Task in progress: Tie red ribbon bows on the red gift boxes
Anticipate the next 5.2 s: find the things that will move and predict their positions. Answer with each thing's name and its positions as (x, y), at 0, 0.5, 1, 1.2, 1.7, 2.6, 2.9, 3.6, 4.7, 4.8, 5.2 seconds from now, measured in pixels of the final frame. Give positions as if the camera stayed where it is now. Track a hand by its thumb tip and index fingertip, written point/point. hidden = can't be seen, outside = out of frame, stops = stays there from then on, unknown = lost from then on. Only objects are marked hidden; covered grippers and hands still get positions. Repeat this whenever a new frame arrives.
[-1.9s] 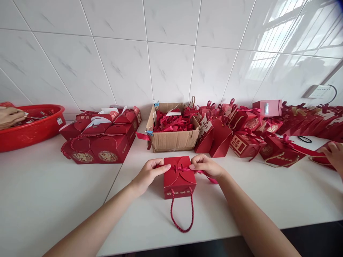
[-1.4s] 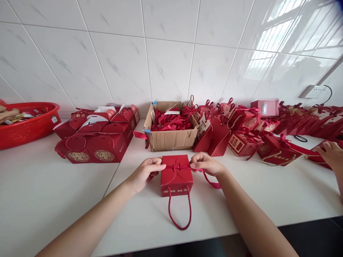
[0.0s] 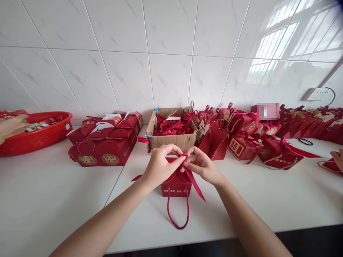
red satin ribbon: (184, 160) (181, 158) (184, 156) (182, 156) (177, 162) (175, 162) (176, 164) (170, 163) (176, 158) (175, 161) (176, 162)
left hand: (184, 156)/(182, 157) (182, 155)/(179, 154) (184, 164)/(182, 150) (181, 163)/(182, 156) (175, 162)/(179, 157) (170, 157)/(168, 157) (166, 161)/(162, 167) (163, 167)/(161, 168) (182, 148)/(182, 142) (178, 147)/(176, 146) (171, 162)/(171, 164)
right hand: (186, 164)/(186, 158) (185, 162)/(183, 156) (196, 152)/(193, 138) (186, 162)/(182, 151) (195, 155)/(190, 155) (180, 165)/(178, 168) (179, 164)/(176, 171) (176, 163)/(174, 167) (173, 166)/(174, 176) stops

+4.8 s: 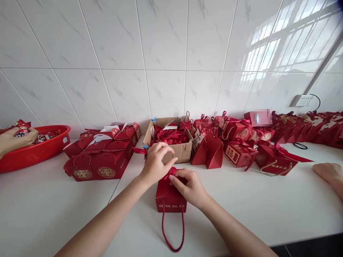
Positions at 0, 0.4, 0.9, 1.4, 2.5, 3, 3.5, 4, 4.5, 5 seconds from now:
red gift box with rope handle: (171, 193) (171, 193) (171, 194) (170, 194) (171, 189) (173, 190) (173, 185) (174, 183) (174, 181) (176, 181)
red satin ribbon: (172, 171) (173, 172) (172, 172) (170, 175) (173, 172) (176, 171) (179, 171) stops
left hand: (174, 157)/(173, 156) (168, 173)/(168, 175) (172, 177)/(169, 177) (171, 178)/(167, 180) (170, 176)/(171, 175) (172, 172)/(173, 174) (174, 171)/(175, 173) (172, 171)/(175, 172) (171, 171)/(170, 173) (174, 171)/(173, 173)
right hand: (171, 176)/(171, 186) (172, 175)/(171, 184) (174, 173)/(178, 171) (173, 181)/(171, 179) (174, 174)/(169, 175) (183, 173)/(177, 170) (182, 160)/(178, 163) (184, 165)/(178, 170) (187, 166)/(175, 176) (185, 167)/(177, 173)

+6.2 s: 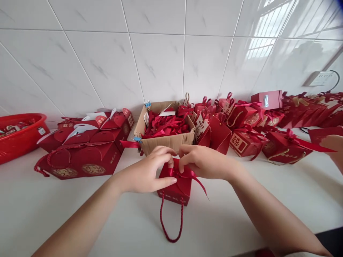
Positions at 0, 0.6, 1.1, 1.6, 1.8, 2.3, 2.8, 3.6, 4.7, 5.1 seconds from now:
red satin ribbon: (178, 172) (179, 170) (178, 166) (179, 165) (178, 166) (178, 165) (178, 169) (178, 170) (176, 171) (180, 166)
left hand: (176, 178)/(170, 173) (177, 176)/(169, 176) (181, 170)/(170, 176) (179, 174)/(175, 179) (179, 174)/(176, 180) (179, 175)/(176, 175) (177, 176)/(176, 176) (177, 172)/(172, 172) (171, 168)/(169, 170) (180, 163)/(175, 167)
right hand: (190, 165)/(183, 175) (190, 162)/(186, 171) (183, 171)/(188, 175) (181, 172)/(188, 171) (183, 181)/(192, 178) (185, 171)/(190, 177) (179, 176)/(191, 188) (188, 162)/(177, 163) unknown

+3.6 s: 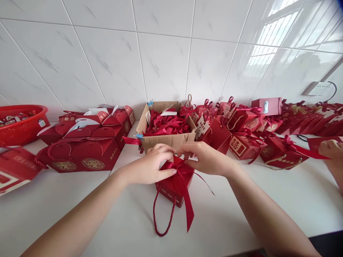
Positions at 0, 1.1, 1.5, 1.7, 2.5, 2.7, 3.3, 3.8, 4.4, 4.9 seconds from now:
red gift box with rope handle: (175, 183) (174, 181) (176, 180) (176, 180) (182, 181) (183, 183) (184, 183) (187, 184) (189, 184) (191, 186)
red satin ribbon: (178, 168) (176, 170) (180, 165) (182, 163) (184, 167) (186, 168) (186, 168) (189, 170) (189, 169) (190, 174)
left hand: (177, 170)/(172, 170) (172, 166)/(169, 168) (181, 162)/(176, 166) (184, 162)/(179, 164) (187, 170)/(174, 169) (189, 170)/(177, 170) (189, 161)/(181, 170) (190, 171)/(177, 174) (190, 168)/(176, 174) (190, 175)/(175, 176)

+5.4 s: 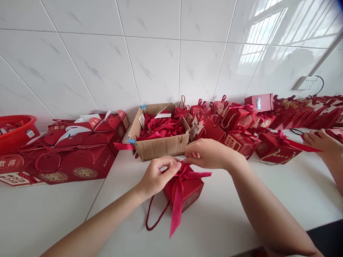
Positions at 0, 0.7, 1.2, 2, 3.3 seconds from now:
red gift box with rope handle: (183, 188) (182, 188) (183, 188) (182, 187) (255, 128)
red satin ribbon: (180, 173) (175, 173) (176, 174) (177, 176) (249, 109)
left hand: (181, 163)/(174, 178) (174, 155)/(172, 172) (174, 159)/(177, 172) (173, 161)/(178, 166) (169, 157)/(170, 169)
right hand: (187, 159)/(195, 162) (178, 176)/(180, 180) (179, 177)/(182, 178) (196, 204)/(168, 167) (248, 116)/(289, 97)

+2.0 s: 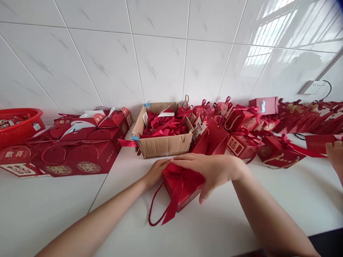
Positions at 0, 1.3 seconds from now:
red gift box with rope handle: (183, 186) (258, 131)
red satin ribbon: (179, 175) (253, 112)
left hand: (175, 159)/(180, 165) (171, 155)/(172, 167)
right hand: (197, 203)/(170, 165) (252, 118)/(294, 101)

